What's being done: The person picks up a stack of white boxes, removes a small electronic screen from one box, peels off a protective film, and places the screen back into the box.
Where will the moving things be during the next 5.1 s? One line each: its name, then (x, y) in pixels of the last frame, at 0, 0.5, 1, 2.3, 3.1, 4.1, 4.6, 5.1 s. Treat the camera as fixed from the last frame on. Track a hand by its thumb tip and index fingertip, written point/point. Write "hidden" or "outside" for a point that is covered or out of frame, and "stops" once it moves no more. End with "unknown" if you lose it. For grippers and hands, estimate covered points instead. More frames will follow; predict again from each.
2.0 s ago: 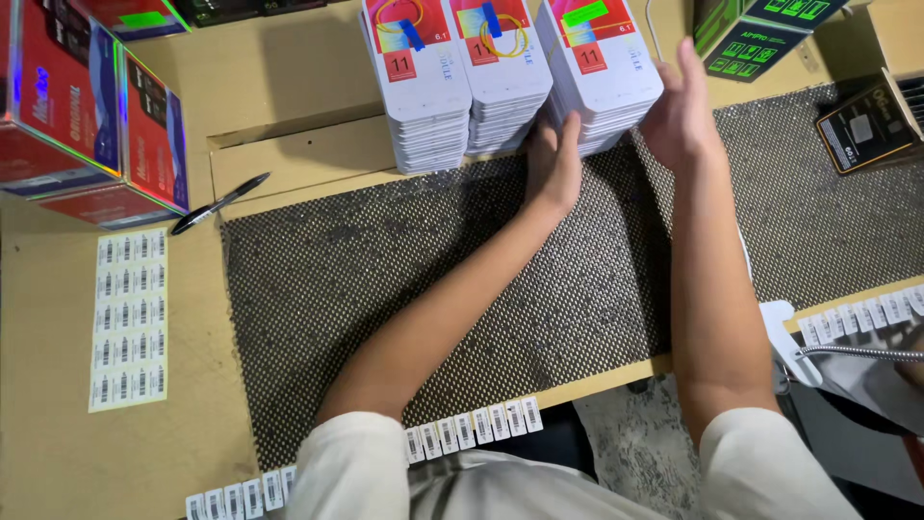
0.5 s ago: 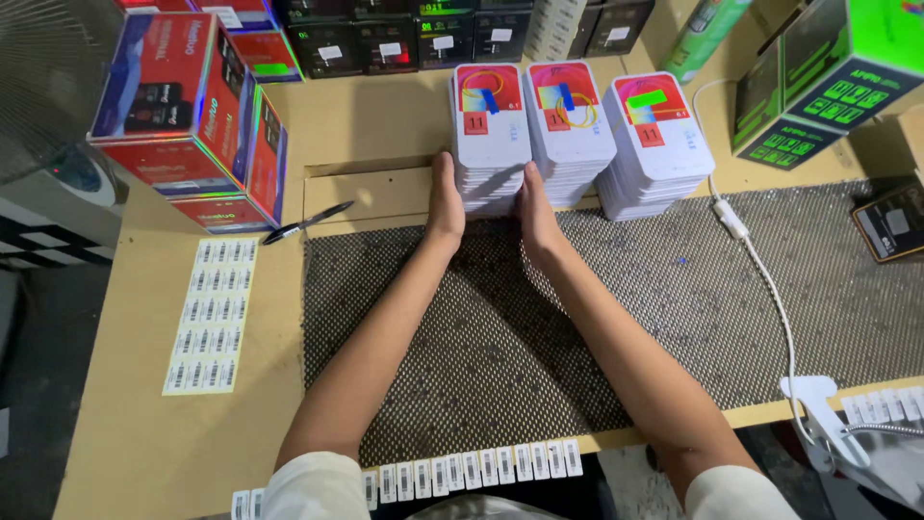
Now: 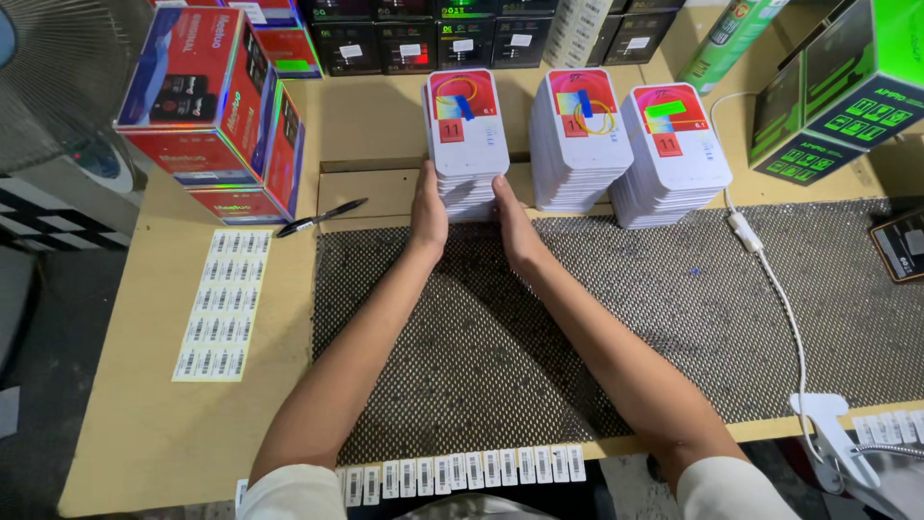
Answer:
stack of white boxes with blue tape: (468, 144) (464, 181) stops
stack of white and red boxes: (579, 137) (579, 137) (583, 136) (561, 272) (386, 319) (355, 329) stops
white and red box lid: (588, 118) (588, 118) (584, 113) (565, 262) (383, 308) (350, 323) (346, 325) (467, 312)
left hand: (431, 155)/(435, 146) (561, 201)/(550, 162) (552, 137)/(537, 133) (523, 264)/(513, 234) (351, 328)/(355, 293) (305, 341)/(338, 319) (291, 388)/(300, 330) (321, 402)/(281, 347)
right hand: (492, 160)/(490, 152) (601, 198)/(601, 183) (648, 142)/(607, 131) (599, 293)/(568, 281) (401, 347)/(408, 304) (374, 348)/(371, 283) (380, 333)/(402, 297) (492, 326)/(477, 307)

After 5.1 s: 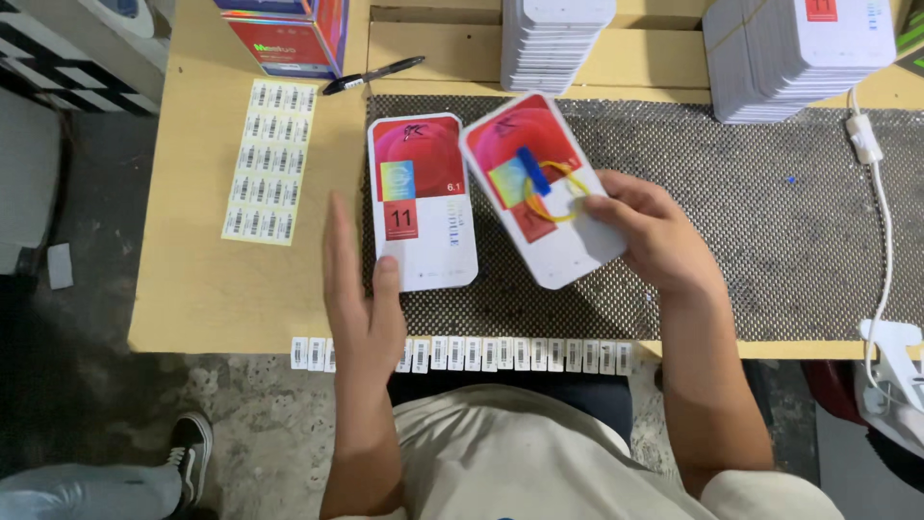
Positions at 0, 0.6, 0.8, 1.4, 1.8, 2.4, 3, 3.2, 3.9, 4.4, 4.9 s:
white and red box lid: (543, 189) (585, 231) (586, 233) (584, 236) (545, 221) (579, 241) (542, 238) (533, 238) stops
white box tray with black foam: (546, 195) (590, 236) (593, 236) (591, 238) (595, 236) (633, 238) (637, 242) stops
white instruction leaflet: hidden hidden hidden hidden (683, 214) (683, 214) (683, 214) (683, 214) (658, 227) (649, 246) (637, 245)
left hand: (392, 261)/(348, 199) (620, 319)/(600, 239) (617, 311)/(597, 240) (615, 310)/(598, 244) (564, 274)/(546, 216) (541, 293)/(519, 231) (523, 285)/(523, 226) (525, 283)/(527, 237) (584, 309)/(593, 286) stops
right hand: (573, 206)/(555, 186) (608, 270)/(628, 224) (605, 279)/(628, 233) (616, 301)/(639, 247) (629, 301)/(645, 244) (632, 284)/(641, 244) (657, 285)/(662, 251) (647, 276)/(653, 236) (632, 234)/(642, 200) (631, 246)/(638, 213) (629, 233)/(639, 215)

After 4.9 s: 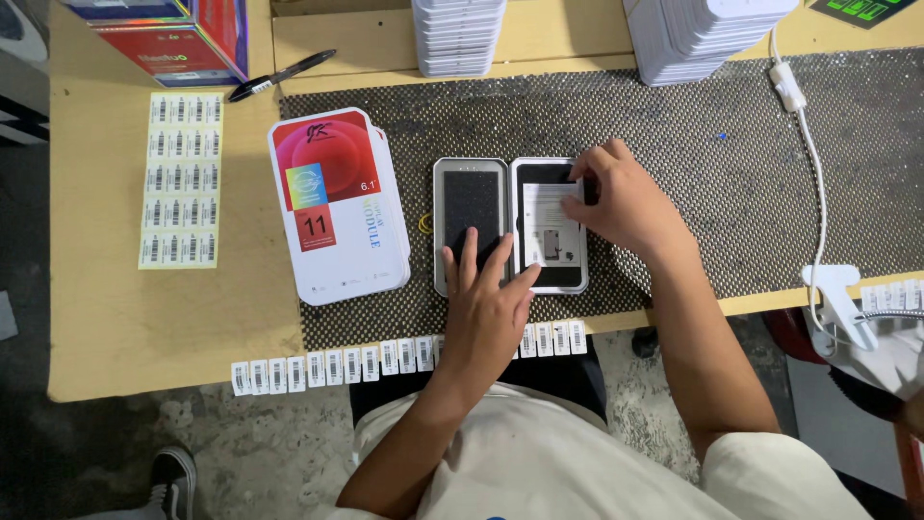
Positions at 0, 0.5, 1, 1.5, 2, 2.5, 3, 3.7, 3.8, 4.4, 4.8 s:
white instruction leaflet: (552, 224) (525, 212) (469, 215) (485, 217) (475, 224) stops
black phone screen module: (554, 273) (554, 273) (554, 273) (574, 226) (601, 212) (640, 221) (607, 243) (613, 261) (611, 263) (550, 184) (542, 175)
clear protective film: hidden hidden hidden hidden hidden hidden hidden (573, 260) (572, 261) (503, 340) (472, 349)
left hand: (530, 292)/(539, 266) (525, 295)/(525, 254) (524, 292)/(504, 254) (532, 293)/(519, 252) (532, 293)/(514, 246) (564, 317)/(574, 301) (552, 328)/(556, 321) (551, 333)/(558, 326) (552, 336)/(558, 327) (540, 292)/(539, 288) (534, 272)/(534, 279)
right hand: (569, 209)/(578, 188) (560, 193)/(559, 174) (556, 174)/(558, 162) (571, 174)/(576, 166) (601, 163)/(603, 138) (627, 171)/(605, 146) (582, 180)/(601, 176) (606, 204)/(624, 177) (608, 198)/(623, 185) (480, 425)/(488, 436) (454, 411)/(460, 428)

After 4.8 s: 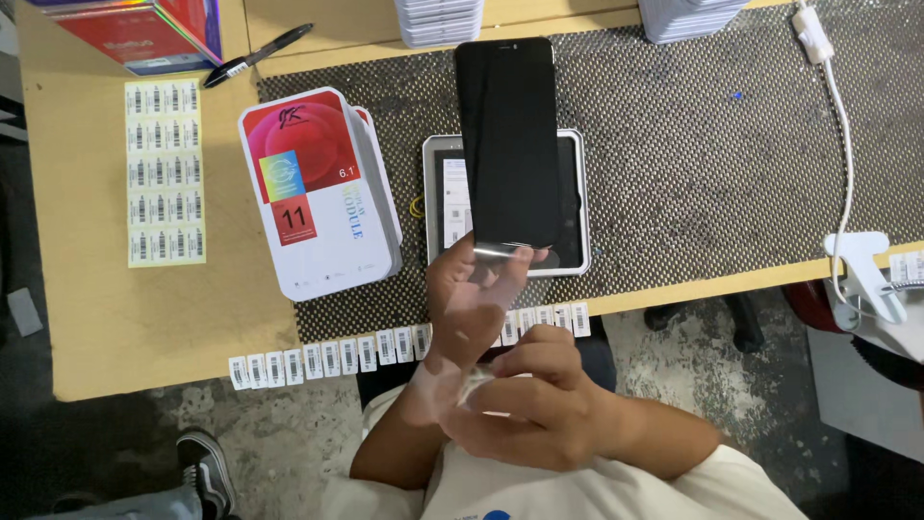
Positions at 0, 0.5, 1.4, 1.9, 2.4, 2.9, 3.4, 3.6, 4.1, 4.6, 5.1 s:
black phone screen module: (510, 144) (513, 159) (515, 186) (532, 203) (524, 197) (535, 218) (529, 209) (547, 212) (534, 227) (551, 228) (558, 229)
clear protective film: (462, 335) (587, 316) (597, 344) (560, 238) (524, 200) (535, 217) hidden hidden hidden hidden hidden
left hand: (529, 250)/(529, 258) (522, 260)/(521, 246) (519, 279)/(516, 266) (519, 294)/(518, 283) (514, 291)/(512, 283) (523, 314)/(525, 289) (519, 310)/(517, 288) (534, 315)/(533, 290) (525, 298)/(508, 248) (531, 283)/(520, 276) (521, 266)/(520, 273)
right hand: (445, 400)/(450, 419) (616, 400)/(627, 395) (663, 392)/(659, 381) (617, 172)/(628, 178) (547, 330)/(505, 306) (619, 198)/(572, 160) (554, 284)/(537, 259) (548, 278)/(544, 264) (538, 281)/(545, 284) (552, 291)/(559, 289) (551, 295)/(559, 289)

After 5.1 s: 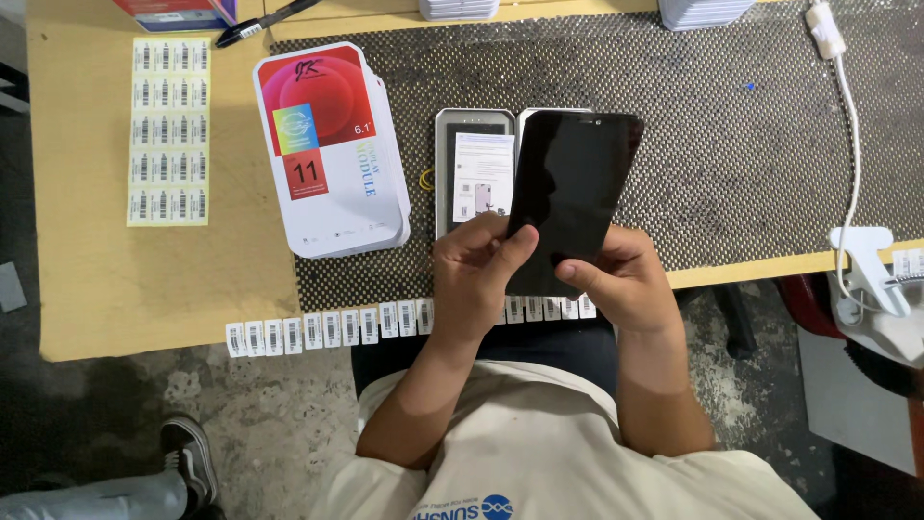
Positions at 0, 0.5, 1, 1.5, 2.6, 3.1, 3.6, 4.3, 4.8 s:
black phone screen module: (569, 201) (558, 207) (541, 196) (543, 197) (533, 181) (544, 193) (552, 189) (574, 190) (576, 195)
left hand: (531, 235)/(530, 243) (487, 220)/(519, 240) (522, 224)/(512, 191) (509, 216)/(515, 199) (499, 230)/(488, 165) (512, 230)/(501, 174) (512, 241)/(470, 166) (512, 243)/(481, 168) (515, 252)/(490, 176)
right hand: (558, 271)/(566, 265) (556, 267)/(566, 263) (540, 256)/(542, 246) (544, 259)/(548, 251) (558, 230)/(603, 146) (559, 237)/(563, 197) (571, 232)/(574, 197) (543, 235)/(594, 186) (552, 242)/(596, 187)

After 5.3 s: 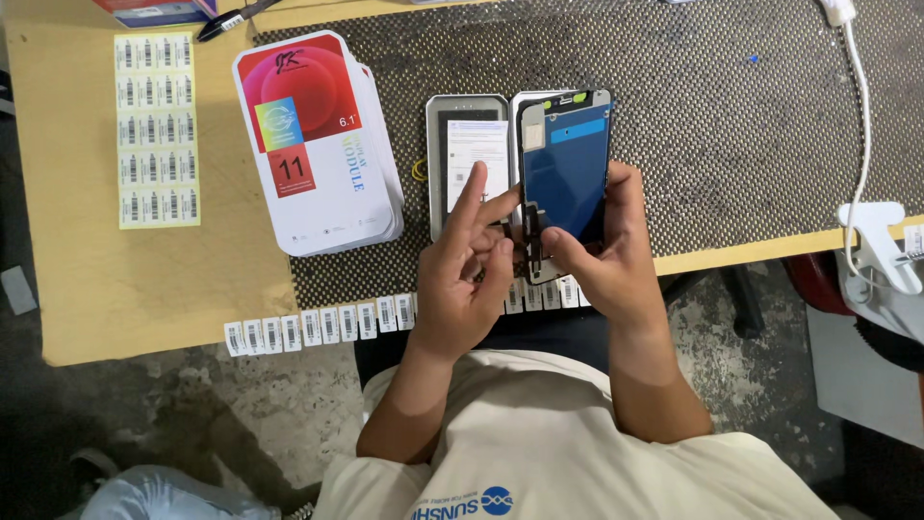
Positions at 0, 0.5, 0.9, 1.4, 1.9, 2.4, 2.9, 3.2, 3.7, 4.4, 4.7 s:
black phone screen module: (564, 185) (560, 190) (568, 191) (570, 211) (557, 217) (575, 211) (588, 212) (587, 207) (578, 209) (560, 215) (560, 217)
left hand: (503, 245)/(474, 171) (507, 252)/(466, 171) (541, 273)/(474, 177) (537, 298)/(480, 208) (540, 299)/(478, 211) (538, 300)/(481, 209) (551, 299)/(485, 223) (551, 301)/(486, 221) (523, 269)/(473, 194) (538, 291)/(535, 253) (536, 288)/(536, 260)
right hand: (544, 235)/(583, 182) (546, 233)/(585, 189) (549, 236)/(595, 192) (557, 263)/(587, 205) (557, 261)/(567, 204) (563, 271)/(592, 209) (592, 284)/(613, 207) (562, 274)/(601, 209) (547, 256)/(600, 214) (637, 190)/(643, 154) (655, 164)/(639, 155)

